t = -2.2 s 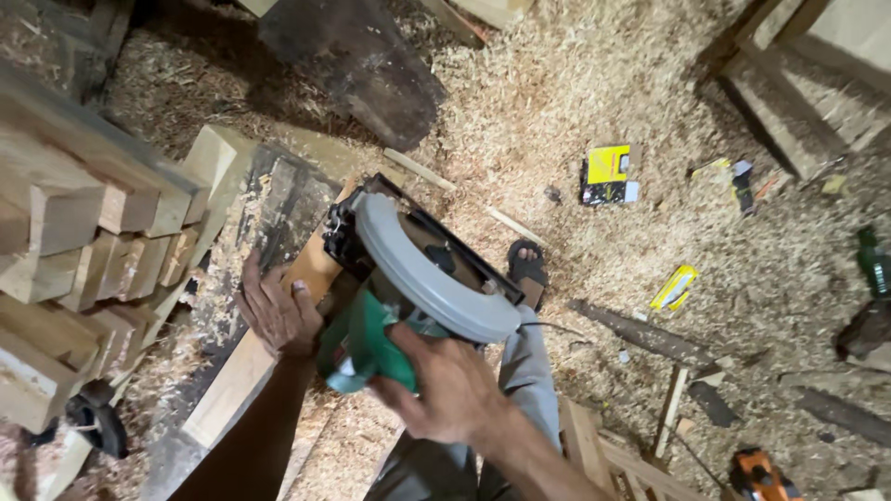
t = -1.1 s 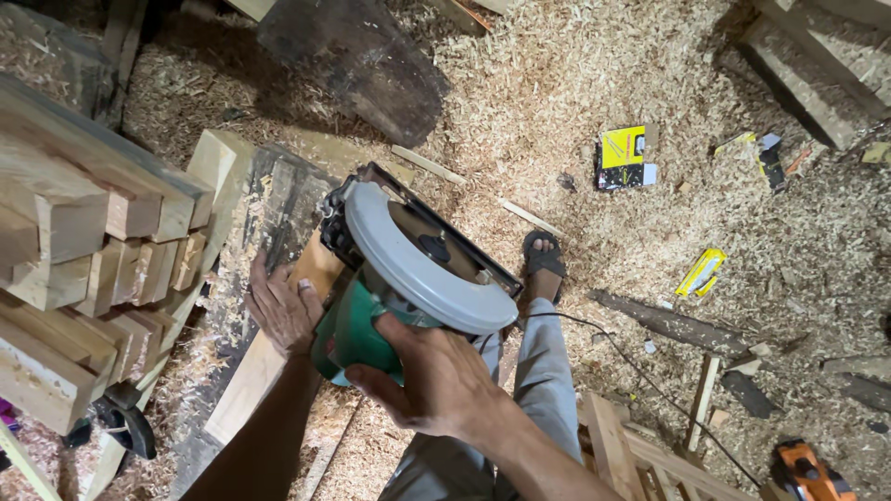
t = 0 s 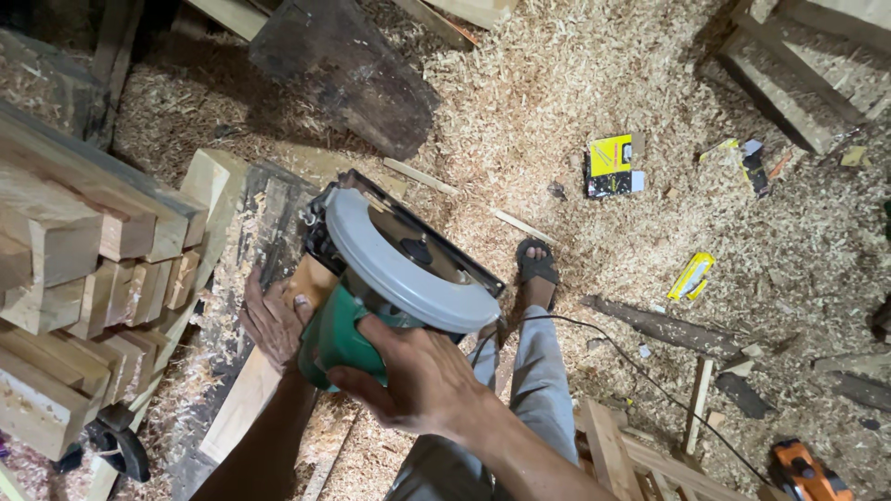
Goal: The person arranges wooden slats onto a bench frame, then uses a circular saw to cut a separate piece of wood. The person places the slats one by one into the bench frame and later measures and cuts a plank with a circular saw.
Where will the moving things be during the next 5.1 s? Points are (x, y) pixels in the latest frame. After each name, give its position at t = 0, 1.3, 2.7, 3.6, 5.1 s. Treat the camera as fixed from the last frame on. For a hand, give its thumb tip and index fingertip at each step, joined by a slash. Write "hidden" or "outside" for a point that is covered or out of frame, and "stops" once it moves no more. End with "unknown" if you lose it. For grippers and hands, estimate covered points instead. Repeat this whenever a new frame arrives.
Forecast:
green and grey circular saw: (387, 280) (363, 259) (356, 253) (424, 386) (388, 278)
light brown wooden plank: (278, 338) (268, 339) (268, 342) (308, 315) (279, 337)
left hand: (302, 294)/(283, 282) (334, 310)/(291, 279) (342, 315)/(303, 278) (359, 272)/(318, 241) (301, 312)/(275, 291)
right hand: (336, 380)/(356, 352) (307, 349)/(322, 327) (305, 334)/(334, 320) (403, 419)/(428, 407) (347, 386)/(374, 355)

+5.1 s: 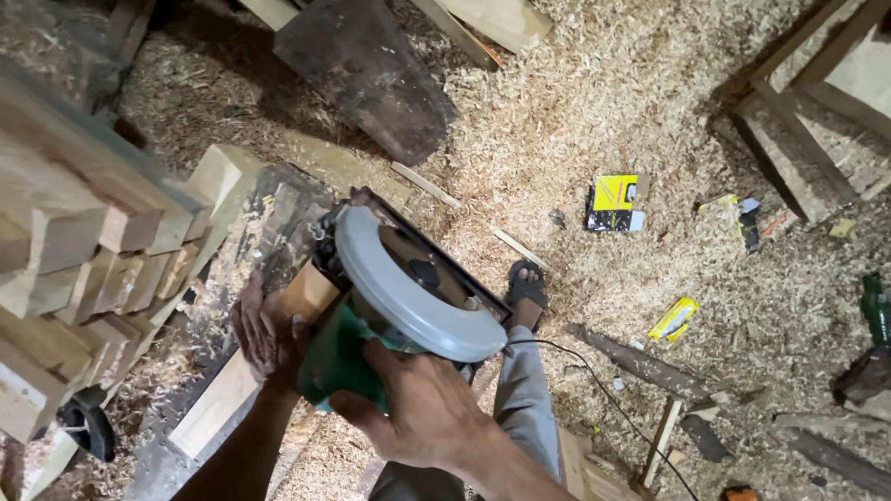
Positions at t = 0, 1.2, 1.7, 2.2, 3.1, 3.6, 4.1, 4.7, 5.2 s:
green and grey circular saw: (393, 299) (395, 306) (390, 305) (396, 323) (385, 305) (373, 295) (364, 285) (351, 274) (436, 380)
light brown wooden plank: (271, 334) (272, 333) (270, 336) (268, 334) (269, 334) (265, 333) (262, 334) (261, 331) (289, 329)
left hand: (296, 312)/(273, 287) (290, 312)/(275, 288) (294, 311)/(275, 288) (291, 312)/(277, 288) (294, 310)/(274, 286) (297, 308)/(275, 291) (310, 307)/(278, 288) (313, 312)/(281, 287) (329, 298)/(302, 263)
right hand: (341, 404)/(368, 373) (346, 415)/(370, 384) (338, 410)/(364, 380) (339, 426)/(365, 377) (328, 407)/(358, 375) (317, 392)/(344, 363) (309, 381)/(336, 353) (295, 362)/(321, 334) (396, 454)/(416, 409)

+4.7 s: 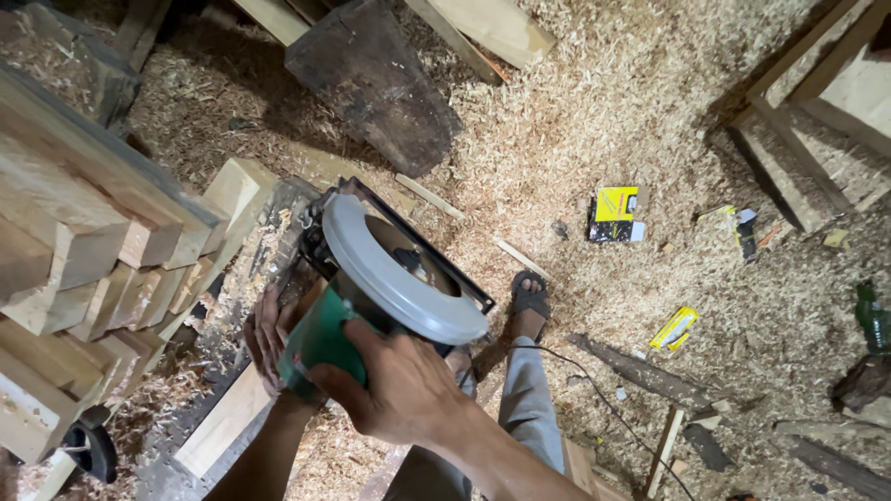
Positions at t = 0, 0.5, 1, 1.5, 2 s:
green and grey circular saw: (374, 287) (465, 394) (361, 443) (376, 388) (357, 355)
light brown wooden plank: (273, 345) (299, 343) (255, 373) (265, 365) (254, 402)
left hand: (325, 325)/(294, 300) (340, 310)/(313, 275) (300, 347)/(278, 317) (301, 332)/(285, 299) (296, 396)/(272, 362)
right hand: (321, 378)/(344, 348) (428, 472)/(441, 424) (310, 445)/(366, 440) (296, 363)/(362, 319) (278, 328)/(361, 349)

